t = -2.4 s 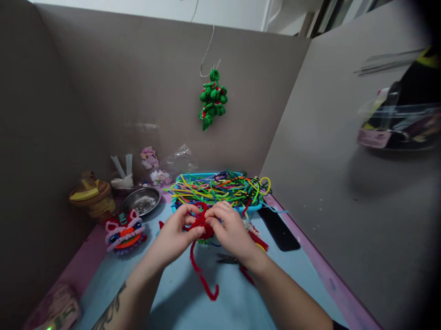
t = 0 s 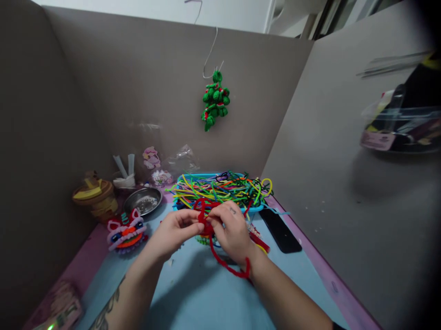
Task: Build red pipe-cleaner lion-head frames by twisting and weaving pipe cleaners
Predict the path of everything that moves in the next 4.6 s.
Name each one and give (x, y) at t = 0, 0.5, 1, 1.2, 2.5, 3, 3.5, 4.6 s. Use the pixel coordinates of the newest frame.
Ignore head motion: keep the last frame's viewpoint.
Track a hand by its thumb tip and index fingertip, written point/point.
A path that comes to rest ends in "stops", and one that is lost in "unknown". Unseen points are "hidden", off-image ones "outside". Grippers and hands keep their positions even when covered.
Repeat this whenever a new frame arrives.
red pipe-cleaner lion-head frame: (205, 221) (202, 210) (204, 208) (203, 210) (207, 223) (205, 221) (196, 209) (205, 219)
left hand: (207, 227)/(205, 222) (199, 210)/(196, 214) (202, 211)/(200, 212) (202, 213)/(201, 214) (208, 226)/(212, 223) (206, 220)/(207, 222) (190, 206)/(188, 207) (204, 213)/(201, 217)
right hand: (212, 217)/(208, 220) (201, 224)/(202, 225) (202, 225)/(204, 232) (206, 222)/(204, 221) (213, 218)/(203, 220) (212, 217)/(205, 218) (197, 251)/(189, 257) (211, 213)/(207, 209)

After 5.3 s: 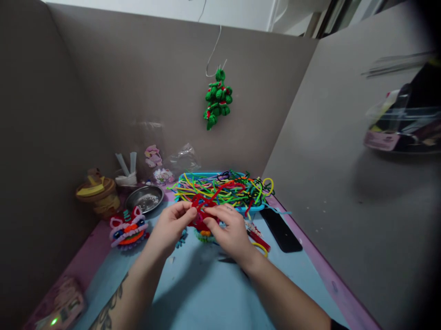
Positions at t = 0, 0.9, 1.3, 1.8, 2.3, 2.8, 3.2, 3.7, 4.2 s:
red pipe-cleaner lion-head frame: (202, 213) (206, 205) (207, 209) (205, 204) (209, 219) (208, 213) stops
left hand: (201, 209)/(197, 216) (207, 211)/(203, 212) (206, 210)/(202, 214) (205, 211)/(203, 215) (208, 215)/(202, 218) (208, 221)/(203, 223) (207, 221)/(203, 222) (210, 222)/(210, 217) (204, 217)/(206, 217)
right hand: (207, 217)/(203, 215) (209, 218)/(208, 215) (213, 214)/(209, 215) (211, 215)/(206, 219) (212, 212)/(213, 214) (212, 208)/(218, 217) (215, 204)/(217, 210) (213, 205)/(213, 215) (209, 208)/(211, 218)

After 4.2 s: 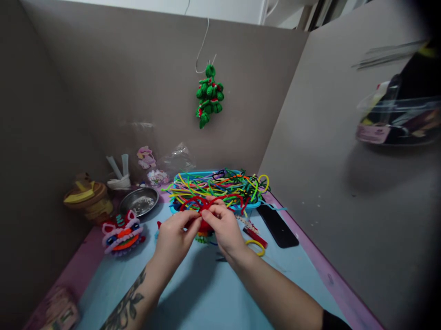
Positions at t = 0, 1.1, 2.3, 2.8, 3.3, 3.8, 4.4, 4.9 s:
red pipe-cleaner lion-head frame: (204, 216) (201, 209) (188, 209) (185, 208) (201, 219) (201, 221) (202, 217) (201, 216)
left hand: (199, 219)/(201, 218) (186, 206)/(190, 203) (180, 205)/(180, 213) (179, 206)/(178, 213) (192, 213)/(190, 220) (195, 214)/(194, 221) (196, 211)/(194, 217) (195, 210)/(192, 216)
right hand: (203, 209)/(206, 219) (210, 204)/(212, 211) (219, 195)/(217, 198) (216, 202)/(215, 203) (211, 210)/(215, 204) (203, 218)/(206, 211) (206, 218)/(208, 202) (204, 218)/(198, 223)

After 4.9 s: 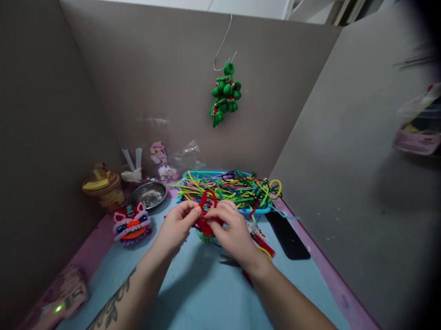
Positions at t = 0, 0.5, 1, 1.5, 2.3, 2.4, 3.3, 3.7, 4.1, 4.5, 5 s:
red pipe-cleaner lion-head frame: (207, 214) (207, 211) (208, 205) (208, 210) (213, 221) (213, 221) (209, 219) (208, 213) (209, 205) (208, 213) (209, 216)
left hand: (202, 207)/(199, 213) (205, 209)/(203, 212) (205, 209)/(201, 211) (204, 206)/(200, 211) (211, 215)/(208, 219) (211, 216)/(208, 219) (208, 216)/(205, 219) (202, 207)/(198, 212) (201, 206)/(197, 210) (202, 206)/(197, 211) (207, 213)/(202, 215)
right hand: (210, 216)/(205, 221) (213, 215)/(205, 217) (207, 224)/(200, 224) (204, 249)/(200, 253) (217, 209)/(216, 216) (217, 210)/(216, 217) (214, 214)/(207, 214) (213, 221)/(205, 214) (202, 231)/(196, 237) (210, 220)/(202, 215) (213, 215)/(207, 216)

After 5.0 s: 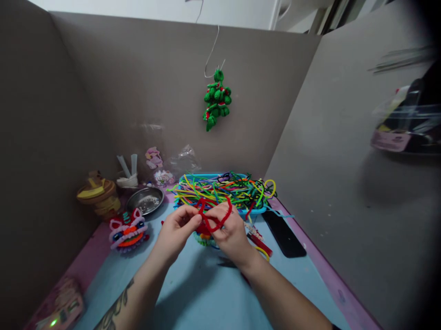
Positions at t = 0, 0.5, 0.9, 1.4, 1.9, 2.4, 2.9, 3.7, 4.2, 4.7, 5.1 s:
left hand: (203, 217)/(199, 219) (203, 228)/(201, 233) (203, 223)/(202, 218) (203, 221)/(204, 223) (207, 221)/(207, 228) (208, 224)/(209, 231) (206, 221)/(206, 221) (200, 217)/(202, 220) (200, 219)/(201, 225) stops
right hand: (209, 219)/(203, 219) (206, 224)/(209, 230) (205, 220)/(207, 227) (209, 213)/(211, 214) (216, 208)/(222, 213) (213, 210)/(216, 214) (213, 206)/(214, 214) (210, 209)/(210, 217) (215, 211)/(207, 210) (217, 210)/(212, 213) (213, 214)/(212, 216)

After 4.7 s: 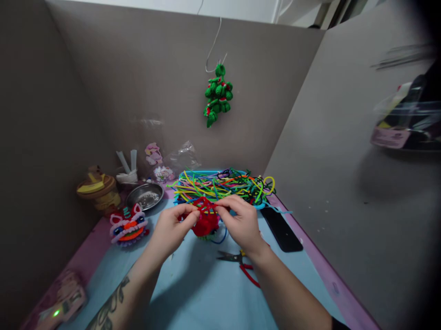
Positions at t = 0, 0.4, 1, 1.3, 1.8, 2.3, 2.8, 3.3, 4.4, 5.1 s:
red pipe-cleaner lion-head frame: (205, 218) (206, 216) (208, 220) (208, 220) (206, 229) (207, 246) (204, 244) (207, 245) (204, 251) (203, 251)
left hand: (199, 213)/(200, 220) (199, 212)/(200, 218) (200, 212)/(200, 217) (200, 212)/(199, 216) (201, 229)/(199, 234) (198, 253)/(198, 255) (195, 252)/(196, 253) (203, 262)/(205, 267) stops
right hand: (217, 205)/(212, 208) (213, 210)/(212, 211) (208, 207)/(211, 222) (202, 228)/(208, 224) (206, 228)/(209, 219) (207, 259)/(203, 263) (204, 284)/(196, 291) (210, 257)/(207, 257) (210, 259)/(210, 265) (209, 258)/(209, 265)

